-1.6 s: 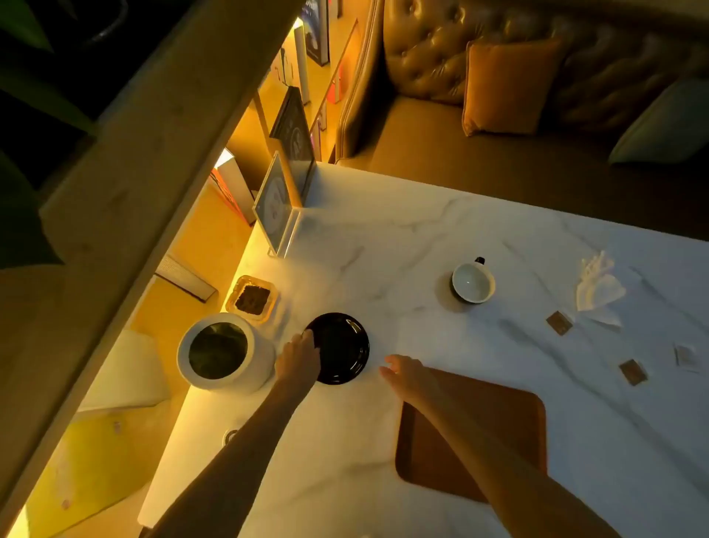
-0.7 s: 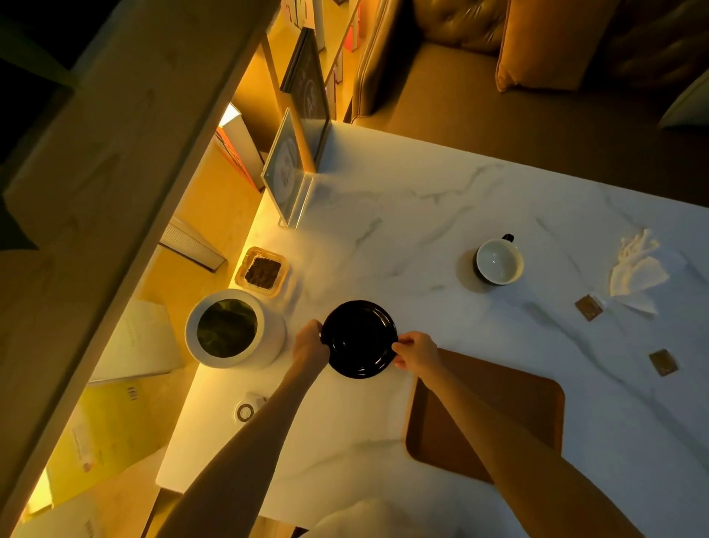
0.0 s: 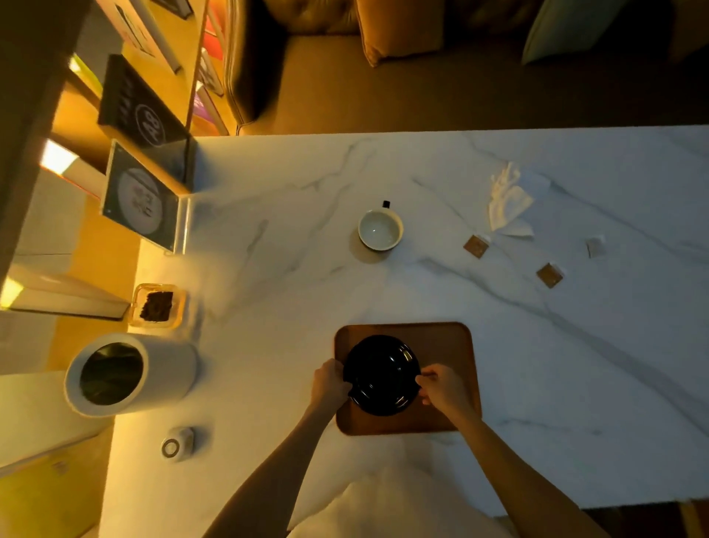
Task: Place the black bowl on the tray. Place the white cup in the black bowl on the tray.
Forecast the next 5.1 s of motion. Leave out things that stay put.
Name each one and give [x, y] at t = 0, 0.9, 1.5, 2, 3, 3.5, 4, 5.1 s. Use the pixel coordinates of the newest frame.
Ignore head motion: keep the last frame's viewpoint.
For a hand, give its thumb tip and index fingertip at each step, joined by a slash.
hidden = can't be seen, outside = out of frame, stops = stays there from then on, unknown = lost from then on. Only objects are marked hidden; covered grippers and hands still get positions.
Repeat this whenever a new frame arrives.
white cup with black handle: [380, 231] [380, 231] [380, 231] [380, 231] [380, 231] [380, 231] [380, 231] [373, 375]
left hand: [345, 388]/[344, 376] [339, 385]/[337, 381] [339, 383]/[336, 382] [336, 384]/[334, 384] [341, 265]/[337, 269] [358, 224]/[350, 226] [364, 229]/[368, 225] [353, 377]/[349, 364]
right hand: [420, 379]/[420, 375] [410, 381]/[410, 376] [409, 377]/[412, 369] [408, 377]/[412, 367] [415, 268]/[412, 276] [412, 227]/[410, 234] [402, 227]/[398, 220] [393, 371]/[391, 354]

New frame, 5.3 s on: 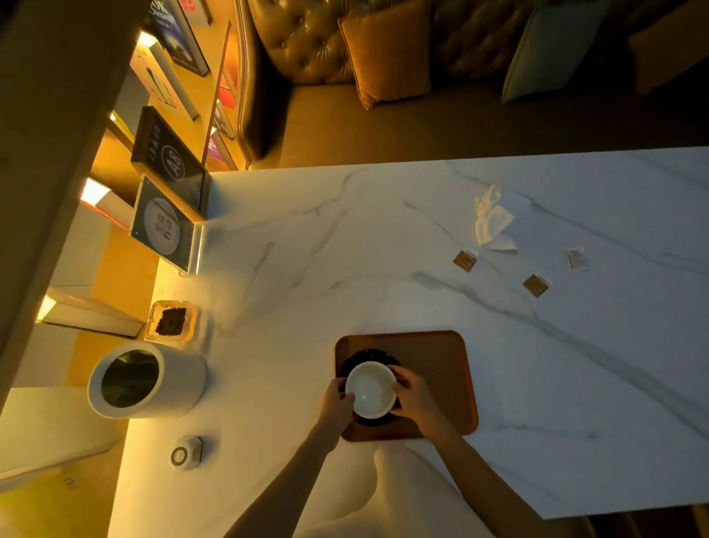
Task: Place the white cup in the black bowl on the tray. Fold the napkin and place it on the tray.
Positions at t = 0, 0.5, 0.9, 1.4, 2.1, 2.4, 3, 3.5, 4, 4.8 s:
white napkin: [497, 219] [497, 219] [497, 219] [497, 219] [497, 219] [497, 219] [497, 219] [497, 219] [501, 210] [560, 173]
left hand: [352, 394]/[348, 381] [357, 395]/[351, 382] [356, 392]/[353, 381] [355, 388]/[352, 378] [356, 391]/[352, 379] [349, 383]/[340, 368] [464, 335]/[460, 335] [490, 241]/[484, 245] [491, 234]/[483, 233] [506, 169]/[516, 176]
right hand: [390, 383]/[388, 368] [393, 383]/[390, 370] [395, 384]/[394, 379] [395, 383]/[392, 379] [396, 384]/[392, 383] [409, 379]/[401, 383] [544, 363]/[541, 372] [537, 249]/[533, 255] [499, 220]/[496, 228] outside/[696, 72]

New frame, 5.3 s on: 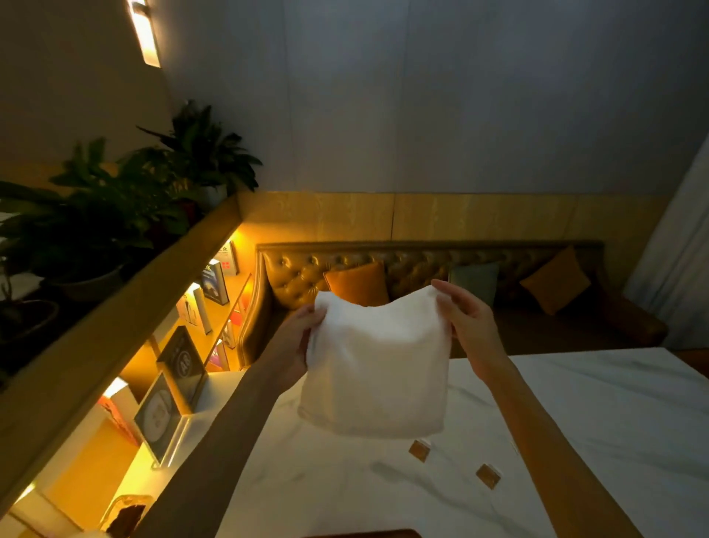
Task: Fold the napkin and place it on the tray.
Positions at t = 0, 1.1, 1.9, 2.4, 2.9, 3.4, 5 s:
white napkin: [379, 364] [404, 346] [368, 316] [378, 329] [367, 385] [385, 340] hidden
left hand: [325, 308]/[330, 303] [401, 272]/[413, 261] [340, 261]/[348, 256] [342, 243]/[353, 246] [348, 345]/[356, 347] [368, 330]/[371, 301] unknown
right hand: [439, 296]/[435, 280] [397, 282]/[397, 260] [412, 266]/[410, 250] [419, 266]/[387, 277] [387, 336]/[373, 336] [423, 315]/[407, 290] unknown

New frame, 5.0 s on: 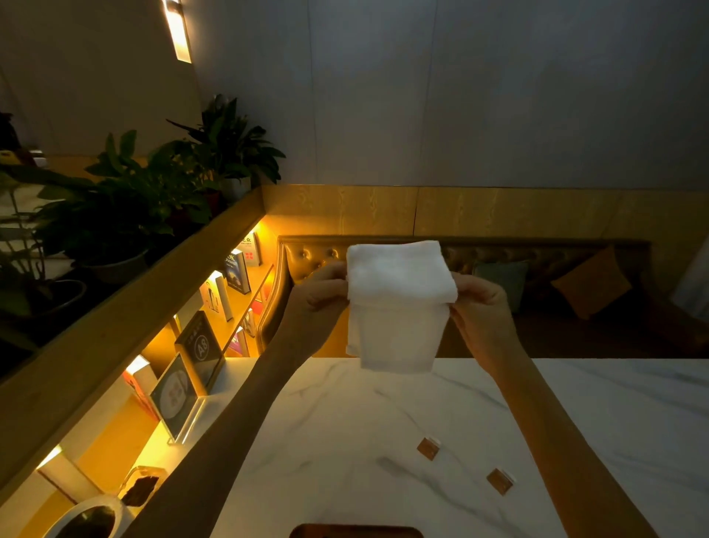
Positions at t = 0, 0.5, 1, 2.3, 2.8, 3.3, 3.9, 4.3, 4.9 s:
white napkin: hidden [405, 308] [395, 297] [386, 333] [397, 332] [395, 331] [389, 371] [380, 405] [392, 470]

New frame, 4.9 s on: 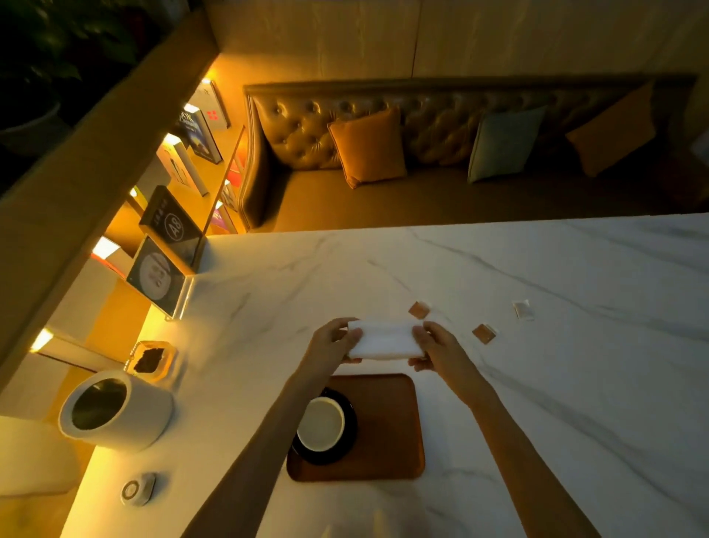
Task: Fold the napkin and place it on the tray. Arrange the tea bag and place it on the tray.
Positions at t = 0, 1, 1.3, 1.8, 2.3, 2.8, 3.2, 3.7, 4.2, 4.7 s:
white napkin: [385, 339] [392, 454] stops
left hand: [362, 327]/[361, 321] [372, 444]/[361, 429] [374, 451]/[367, 431] [374, 488]/[381, 443] [378, 495]/[385, 446] [383, 495]/[385, 444] [377, 488]/[385, 445] [369, 415]/[368, 383] [375, 380]/[366, 350] [453, 331]/[444, 329]
right hand: [414, 325]/[409, 332] [415, 446]/[421, 445] [414, 446]/[423, 444] [410, 479]/[409, 452] [401, 501]/[405, 463] [405, 504]/[409, 469] [406, 479]/[408, 455] [415, 422]/[427, 392] [444, 405]/[463, 379] [527, 346]/[529, 344]

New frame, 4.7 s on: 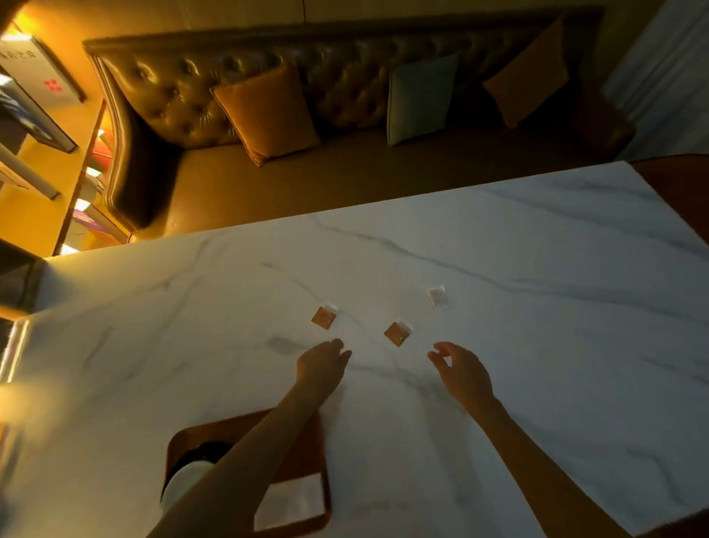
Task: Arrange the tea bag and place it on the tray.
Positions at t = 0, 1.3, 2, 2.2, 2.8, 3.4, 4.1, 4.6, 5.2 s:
brown tea bag packet: [397, 332] [331, 337] [269, 360] [296, 356] [379, 325] [356, 335] hidden hidden hidden
brown tea bag packet: [323, 316] [323, 316] [322, 341] [328, 342] [378, 323] [355, 334] hidden hidden hidden
white tea bag packet: [438, 296] [438, 296] [438, 296] [438, 296] [416, 302] [390, 310] [211, 409] [211, 411] [265, 354]
left hand: [348, 349]/[342, 345] [344, 332]/[349, 333] [266, 337]/[283, 343] [298, 331]/[311, 343] [382, 311]/[389, 312] [353, 313]/[366, 318] [223, 418]/[232, 415] [211, 444]/[216, 397] [252, 358]/[257, 352]
right hand: [432, 354]/[436, 348] [338, 330]/[330, 329] [323, 324]/[325, 321] [332, 328]/[331, 324] [435, 284]/[438, 287] [385, 311]/[391, 310] [232, 390]/[215, 381] [198, 418]/[206, 412] [271, 352]/[268, 347]

